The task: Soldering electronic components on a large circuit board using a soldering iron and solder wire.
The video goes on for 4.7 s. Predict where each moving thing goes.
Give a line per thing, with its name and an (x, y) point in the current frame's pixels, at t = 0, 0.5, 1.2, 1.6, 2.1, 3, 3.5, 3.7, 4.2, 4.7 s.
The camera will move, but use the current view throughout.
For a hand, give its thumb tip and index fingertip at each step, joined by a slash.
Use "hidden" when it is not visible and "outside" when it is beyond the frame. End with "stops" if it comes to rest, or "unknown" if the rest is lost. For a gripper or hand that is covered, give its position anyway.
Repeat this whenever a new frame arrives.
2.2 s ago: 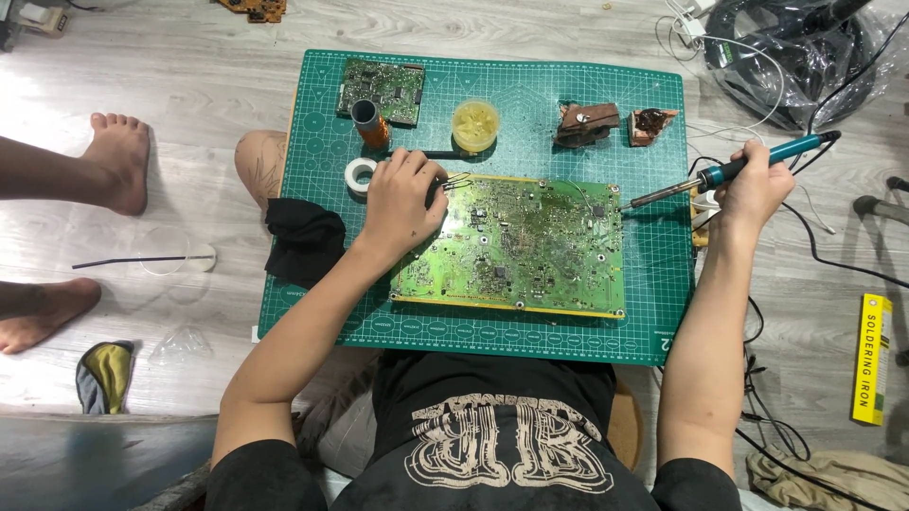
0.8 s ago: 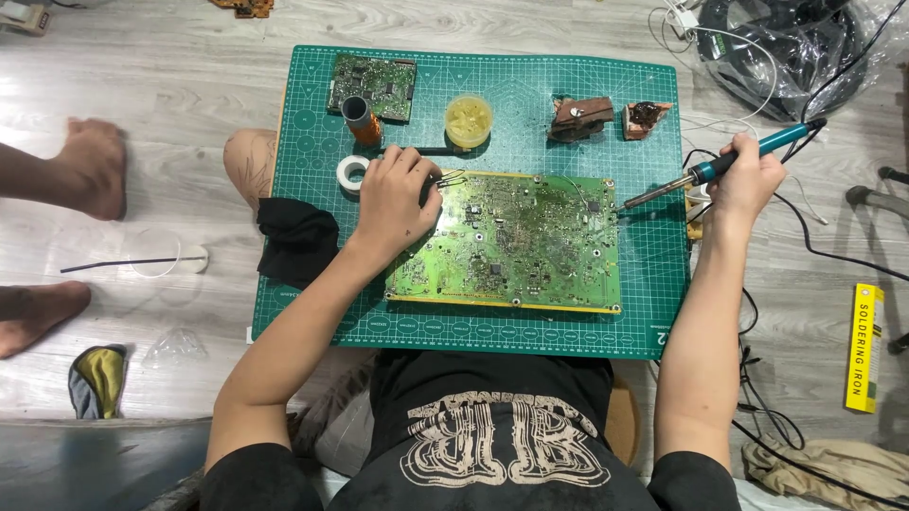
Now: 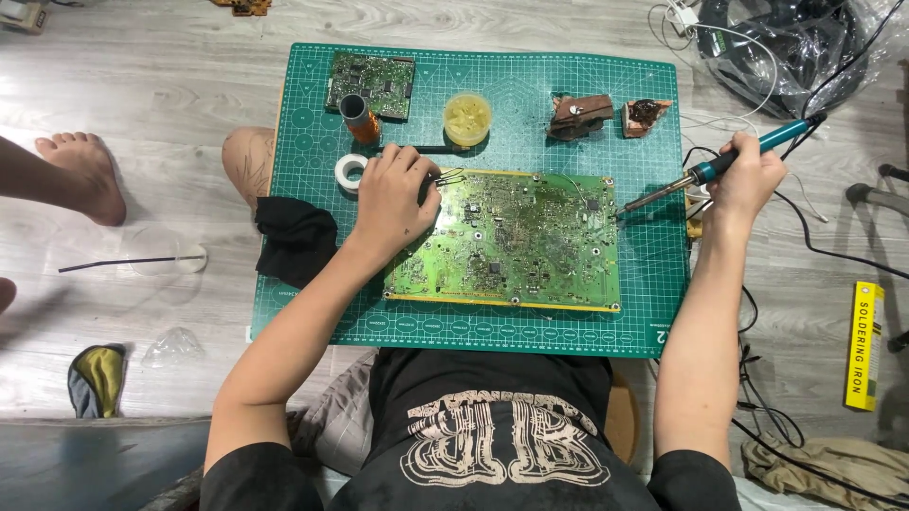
teal soldering iron: (710, 169) (712, 172) (707, 172) (706, 174) (702, 176) (803, 145) (880, 151) (854, 147) (841, 146) (828, 143)
white solder wire spool: (351, 172) (351, 172) (351, 172) (351, 172) (351, 172) (351, 172) (351, 172) (354, 175) (361, 181) (329, 156)
left hand: (430, 184)/(430, 172) (429, 183)/(431, 172) (430, 183)/(432, 172) (429, 183)/(431, 171) (430, 182)/(430, 173) (435, 185)/(433, 179) (424, 169)/(431, 165) (378, 165)/(393, 137) (347, 201)/(368, 164) (326, 170)/(341, 141)
right hand: (744, 135)/(733, 144) (749, 133)/(738, 146) (738, 130)/(730, 141) (741, 130)/(734, 141) (737, 134)/(732, 143) (850, 153)/(821, 144) (899, 193)/(891, 156) (886, 189)/(876, 148) (881, 184)/(867, 148) (870, 175)/(845, 144)

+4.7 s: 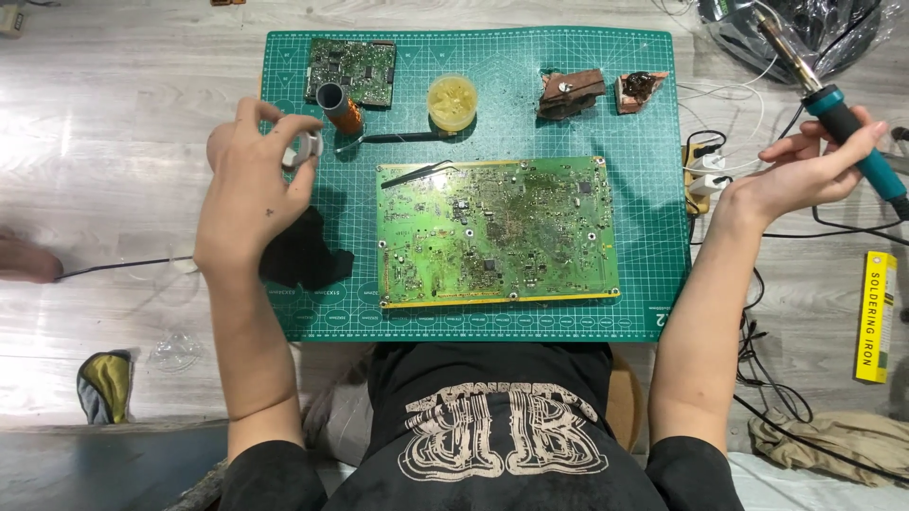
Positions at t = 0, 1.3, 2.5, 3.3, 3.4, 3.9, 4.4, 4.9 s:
teal soldering iron: (829, 109) (653, 104) (624, 119) (610, 124) stops
white solder wire spool: (303, 149) (46, 139) (197, 124) (420, 231) (423, 233) (446, 233) (471, 261) (463, 199)
left hand: (303, 164)/(317, 132) (36, 152)/(41, 140) (180, 130)/(179, 121) (466, 246)/(471, 239) (458, 241)/(469, 234) (462, 259)/(494, 227) (469, 289)/(498, 230) (476, 229)/(473, 170)
right hand: (875, 141)/(849, 108) (695, 103)/(671, 108) (659, 139)/(632, 139) (486, 269)/(477, 256) (504, 255)/(486, 255) (515, 271)/(487, 280) (532, 197)/(513, 205) (500, 255)/(480, 264)

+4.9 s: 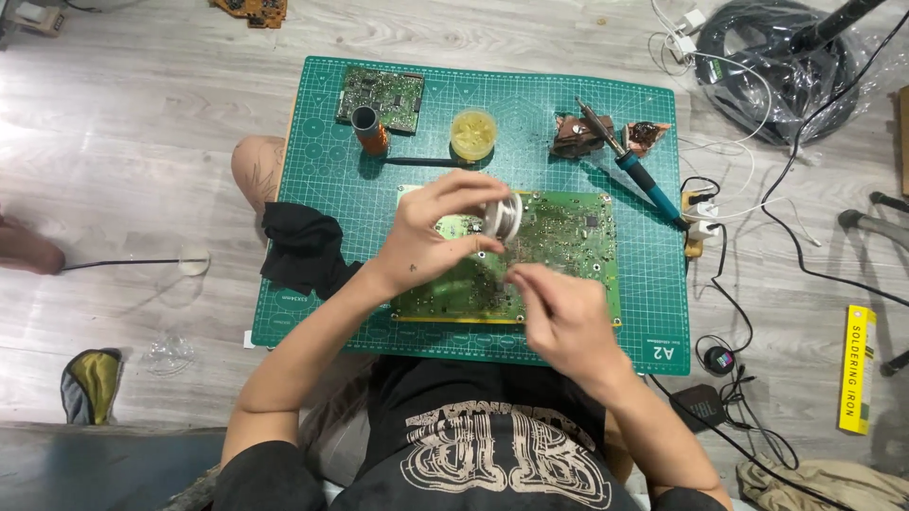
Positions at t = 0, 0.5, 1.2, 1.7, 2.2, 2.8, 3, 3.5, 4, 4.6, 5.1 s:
white solder wire spool: (503, 217) (518, 238) (522, 241) (527, 262) (522, 231) (524, 215) (510, 195) (507, 222) (511, 214) (501, 196) (504, 216)
left hand: (505, 248)/(508, 194) (521, 271)/(525, 212) (528, 275)/(527, 218) (523, 287)/(534, 235) (525, 260)/(525, 208) (529, 247)/(532, 184) (520, 223)/(505, 169) (508, 241)/(520, 203) (508, 234)/(517, 172) (514, 215)/(505, 166) (522, 244)/(527, 187)
right hand: (525, 274)/(505, 282) (519, 269)/(503, 284) (565, 272)/(548, 283) (555, 218)/(540, 227) (537, 283)/(524, 287) (546, 216)/(534, 224) (529, 220)/(527, 233) (539, 220)/(538, 218) (538, 201)/(530, 206) (530, 219)/(528, 219) (532, 219)/(533, 221)

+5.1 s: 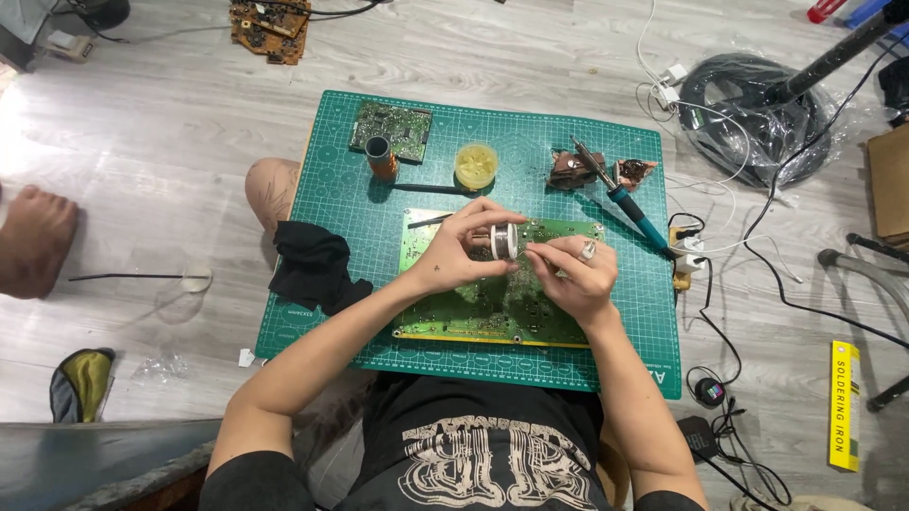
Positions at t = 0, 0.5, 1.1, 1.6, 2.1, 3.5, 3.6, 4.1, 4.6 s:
left hand: (519, 268)/(524, 215) (515, 258)/(520, 211) (515, 263)/(522, 218) (518, 263)/(525, 220) (512, 259)/(522, 213) (508, 261)/(514, 231) (506, 261)/(515, 233) (505, 258)/(522, 227) (512, 262)/(523, 233)
right hand: (529, 244)/(530, 245) (535, 250)/(535, 252) (540, 254)/(537, 247) (526, 256)/(528, 258) (529, 252)/(532, 252) (522, 255)/(518, 261) (521, 257)/(517, 263) (525, 255)/(517, 259) (523, 262)/(522, 261)

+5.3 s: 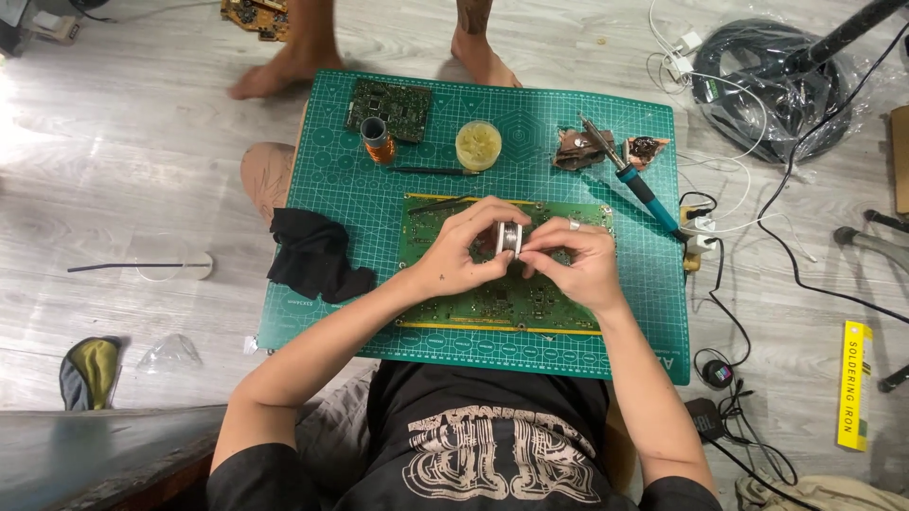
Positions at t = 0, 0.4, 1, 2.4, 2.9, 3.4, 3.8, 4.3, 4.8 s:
teal soldering iron: (629, 176) (629, 176) (629, 176) (629, 176) (629, 176) (629, 176) (629, 176) (624, 179) (648, 181)
white solder wire spool: (508, 238) (491, 214) (458, 179) (434, 183) (438, 183) stops
left hand: (512, 252)/(524, 224) (504, 229)/(504, 193) (475, 188)/(456, 174) (444, 193)/(434, 157) (444, 198)/(432, 156) (441, 194)/(428, 155) (429, 195)/(425, 157) (422, 194)/(425, 172) (410, 186)/(398, 161)
right hand: (524, 254)/(524, 252) (588, 214)/(586, 202) (575, 212)/(578, 219) (596, 208)/(594, 213) (600, 206)/(599, 214) (600, 206)/(598, 214) (636, 196)/(659, 172) (630, 198)/(639, 186) (655, 173)/(667, 154)

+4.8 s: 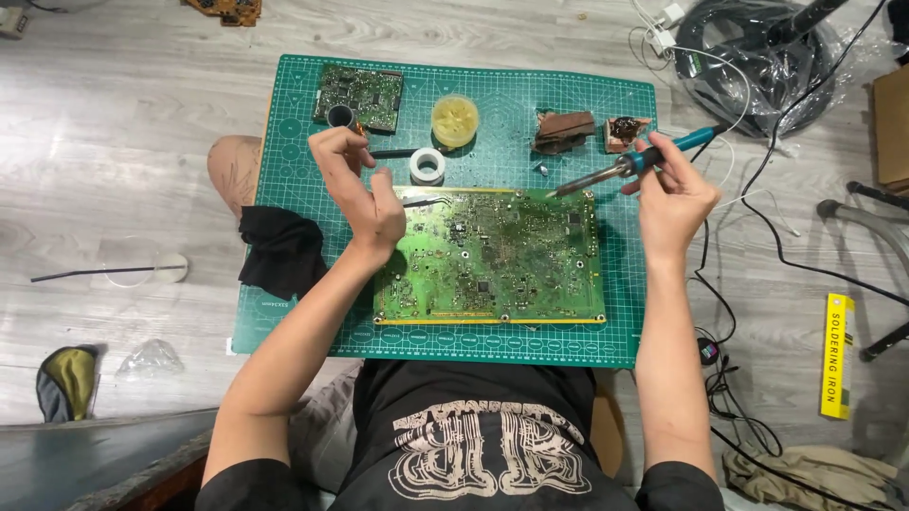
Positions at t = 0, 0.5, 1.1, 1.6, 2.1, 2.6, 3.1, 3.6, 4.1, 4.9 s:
teal soldering iron: (633, 163) (620, 168) (643, 183) (639, 184) (641, 186) (641, 186) (641, 186) (639, 185) (637, 184) (656, 160)
small silver component: (541, 169) (541, 169) (541, 169) (541, 169) (541, 169) (541, 169) (541, 169) (481, 171) (428, 153) (282, 223)
left hand: (384, 173)/(369, 147) (384, 174)/(375, 149) (415, 176)/(431, 170) (511, 152)/(528, 170) (513, 153)/(519, 170) (491, 170)/(502, 172) (488, 149)/(499, 145) (506, 165)/(523, 159) (504, 142)/(509, 128) (455, 174)/(465, 147)
right hand: (640, 153)/(652, 132) (640, 160)/(644, 141) (666, 162)/(661, 147) (663, 163)/(656, 147) (665, 165)/(659, 149) (665, 166)/(659, 150) (664, 165)/(658, 151) (664, 165)/(658, 151) (664, 165)/(658, 150) (693, 150)/(681, 144)

